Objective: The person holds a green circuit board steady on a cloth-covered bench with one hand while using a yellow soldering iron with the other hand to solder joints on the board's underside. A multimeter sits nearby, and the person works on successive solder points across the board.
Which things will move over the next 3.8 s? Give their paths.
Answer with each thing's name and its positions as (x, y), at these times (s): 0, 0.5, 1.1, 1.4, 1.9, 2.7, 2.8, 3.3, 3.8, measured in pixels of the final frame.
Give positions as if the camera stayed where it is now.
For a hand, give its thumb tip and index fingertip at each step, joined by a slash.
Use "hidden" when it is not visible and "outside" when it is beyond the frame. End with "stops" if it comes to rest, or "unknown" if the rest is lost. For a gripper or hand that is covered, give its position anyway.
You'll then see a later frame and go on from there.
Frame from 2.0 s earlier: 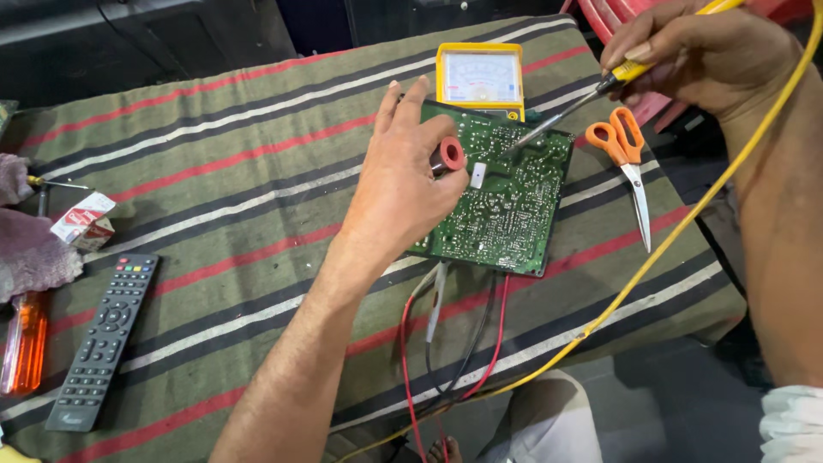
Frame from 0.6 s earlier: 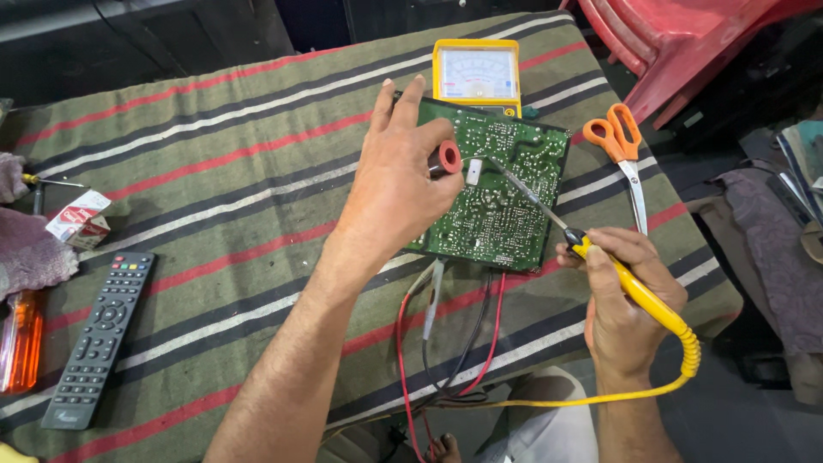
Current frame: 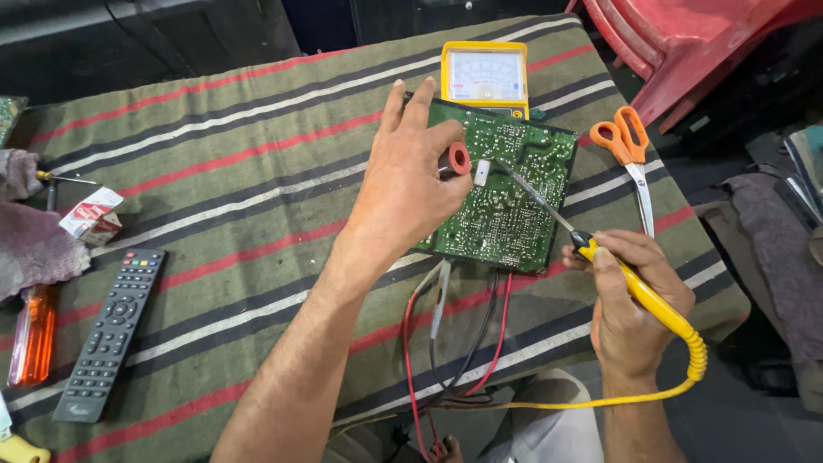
red solder wire spool: (458, 159) (456, 161) (454, 160) (453, 162) (452, 157) (448, 149) stops
left hand: (461, 172)/(459, 149) (460, 176)/(454, 158) (459, 173)/(452, 158) (458, 175)/(452, 156) (456, 168)/(450, 152) (453, 159)/(445, 150) (453, 159)/(444, 148) (450, 157)/(443, 145) (451, 153)/(442, 145)

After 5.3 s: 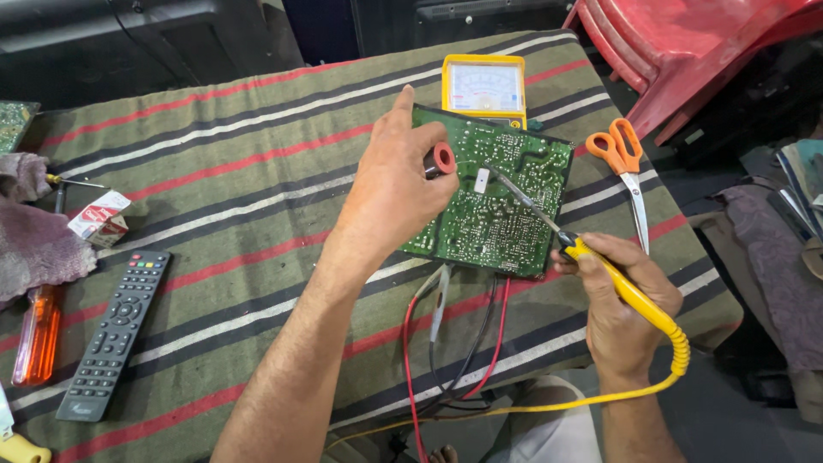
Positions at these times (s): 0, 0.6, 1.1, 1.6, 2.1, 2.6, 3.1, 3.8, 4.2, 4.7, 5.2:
yellow soldering iron: (577, 250) (576, 249) (573, 255) (572, 258) (572, 258) (574, 258) (581, 261) (576, 267) stops
green circuit board: (486, 192) (489, 191) (491, 191) (491, 192) (491, 193) (492, 194) (497, 197) (488, 212) (490, 211) stops
red solder wire spool: (442, 158) (447, 159) (451, 160) (452, 163) (451, 161) (452, 160) (451, 158) (434, 181) (439, 183) (444, 185) (449, 185)
left hand: (447, 171)/(439, 161) (450, 174)/(446, 161) (451, 176)/(449, 160) (454, 175)/(452, 158) (451, 171)/(447, 159) (454, 172)/(452, 153) (459, 172)/(446, 161) (443, 192)/(430, 178) (448, 193)/(439, 179) (452, 195)/(443, 182) (454, 195)/(447, 183)
right hand: (587, 255)/(589, 239) (581, 259)/(586, 241) (570, 263)/(582, 244) (568, 266)/(581, 245) (568, 266)/(583, 245) (576, 263)/(586, 242) (585, 267)/(592, 246) (581, 274)/(580, 253) (586, 273)/(584, 251) stops

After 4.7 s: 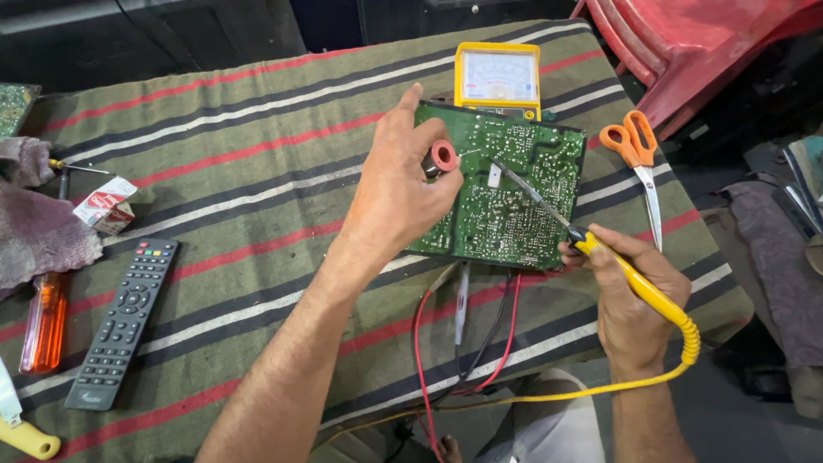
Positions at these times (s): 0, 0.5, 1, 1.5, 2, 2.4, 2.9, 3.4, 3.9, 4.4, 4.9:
yellow soldering iron: (588, 244) (589, 247) (596, 254) (566, 267) (555, 271) (549, 275) (547, 271) (572, 259) (570, 256) (738, 147) outside
green circuit board: (495, 185) (498, 186) (500, 183) (501, 182) (505, 179) (509, 176) (511, 172) (520, 157) (523, 152) (541, 129) (577, 87)
red solder wire spool: (442, 156) (448, 156) (449, 152) (452, 150) (456, 148) (459, 145) (460, 140) (466, 124) (468, 118) (483, 95) (508, 51)
left hand: (451, 167)/(442, 152) (453, 167)/(446, 154) (456, 165)/(446, 149) (458, 161)/(450, 147) (461, 158)/(453, 141) (464, 156)/(456, 139) (466, 151)/(458, 131) (474, 137)/(464, 116) (475, 134)/(467, 110) (490, 105)/(480, 83) (515, 70)/(505, 42)
right hand: (597, 249)/(595, 228) (599, 252)/(597, 232) (605, 258)/(605, 237) (557, 278)/(561, 265) (548, 285)/(541, 268) (545, 290)/(531, 271) (539, 286)/(528, 269) (564, 275)/(555, 255) (561, 282)/(551, 255) (775, 157)/(777, 138) outside

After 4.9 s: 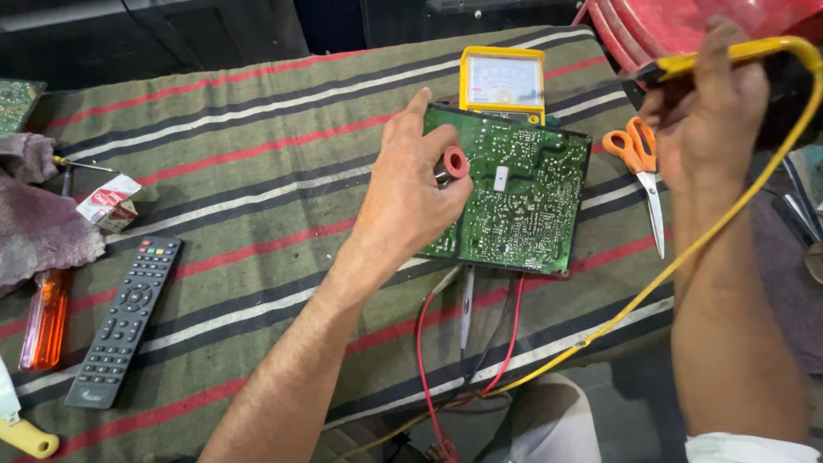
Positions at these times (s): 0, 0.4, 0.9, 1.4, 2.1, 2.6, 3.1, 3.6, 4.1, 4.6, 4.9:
yellow soldering iron: (671, 67) (692, 40) (674, 59) (667, 57) (682, 38) (682, 36) (687, 32) (717, 10) (724, 6) outside outside
green circuit board: (502, 189) (535, 145) (527, 157) (525, 162) (537, 146) (536, 145) (538, 144) (558, 135) (563, 130) (575, 117) (596, 90)
red solder wire spool: (454, 162) (483, 117) (478, 130) (476, 132) (487, 119) (485, 116) (489, 115) (505, 100) (510, 96) (520, 85) (538, 54)
left hand: (459, 175)/(452, 157) (488, 133)/(479, 111) (483, 145)/(472, 127) (480, 149)/(472, 130) (491, 135)/(483, 112) (487, 132)/(484, 110) (494, 132)/(489, 106) (509, 119)/(506, 93) (514, 116)/(514, 86) (527, 105)/(526, 71) (542, 76)/(543, 39)
right hand: (725, 37)/(706, 39) outside (721, 11)/(709, 9) (713, 11)/(695, 16) outside outside outside outside outside outside outside

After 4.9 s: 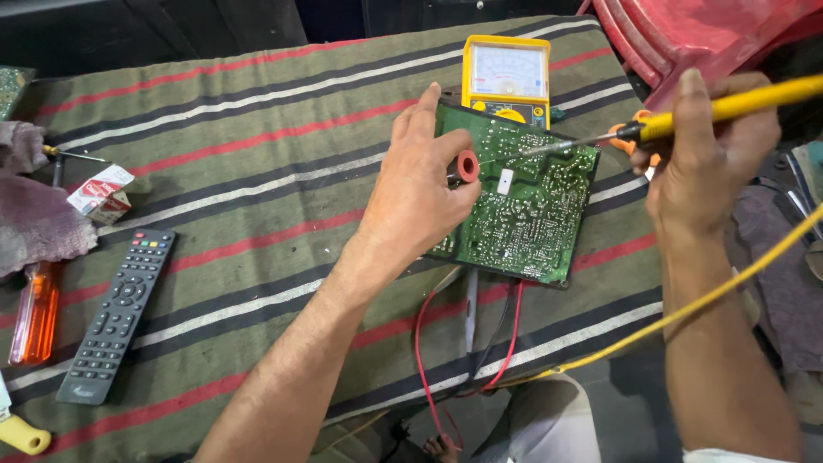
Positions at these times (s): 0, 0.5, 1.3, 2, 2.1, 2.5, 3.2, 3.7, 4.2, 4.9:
yellow soldering iron: (656, 126) (642, 227) (581, 260) (556, 285) (544, 289) (531, 291) (517, 290) stops
green circuit board: (505, 193) (520, 170) (489, 207) stops
red solder wire spool: (467, 167) (477, 138) (451, 179) stops
left hand: (470, 181)/(470, 158) (481, 153)/(478, 132) (454, 192)/(451, 176) (453, 192)/(446, 173) stops
right hand: (695, 75)/(702, 101) (683, 213)/(663, 217) (606, 257)/(591, 258) (546, 289)/(569, 276) (532, 291)/(547, 281) (524, 295)/(525, 284) (506, 300)/(506, 292) stops

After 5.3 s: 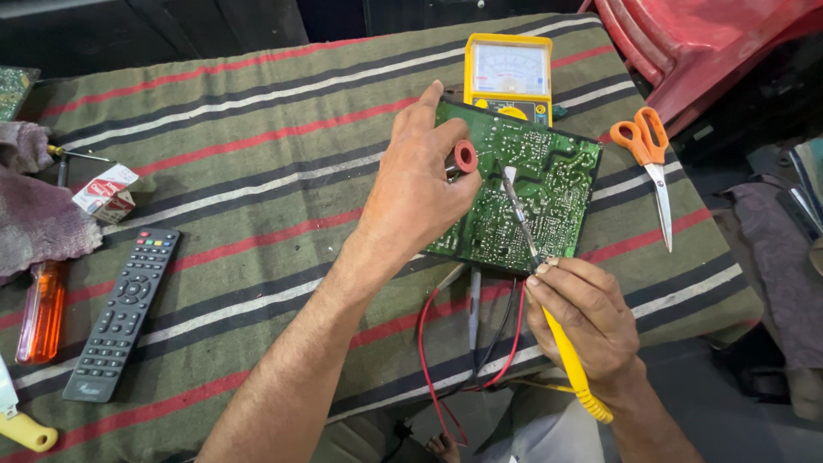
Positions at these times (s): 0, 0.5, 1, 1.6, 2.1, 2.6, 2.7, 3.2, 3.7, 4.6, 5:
yellow soldering iron: (544, 279) (548, 279) (623, 284) (682, 261) (702, 277) (658, 292) (647, 295) (593, 295) (575, 297) (564, 300) (557, 299)
green circuit board: (508, 189) (510, 190) (514, 191) (528, 190) (556, 177) (540, 200) (527, 205) (494, 220) (490, 223) (483, 226) (480, 227)
red solder wire spool: (464, 157) (466, 157) (467, 159) (468, 146) (467, 120) (481, 172) (471, 180) (451, 202) (451, 213) (452, 221) (451, 223)
left hand: (471, 169)/(461, 149) (471, 169)/(464, 151) (472, 169)/(467, 154) (478, 155)/(471, 139) (489, 123)/(474, 115) (493, 182)/(491, 164) (481, 191)/(482, 171) (459, 212)/(459, 192) (457, 222)/(460, 204) (452, 231)/(456, 216) (450, 232)/(455, 218)
right hand: (532, 290)/(532, 279) (536, 289)/(536, 280) (637, 284)/(641, 272) (687, 269)/(692, 261) (730, 279)/(717, 274) (684, 286)/(675, 288) (673, 289)/(665, 289) (609, 293)/(605, 289) (585, 293)/(583, 291) (572, 299)/(569, 295) (562, 302)/(563, 296)

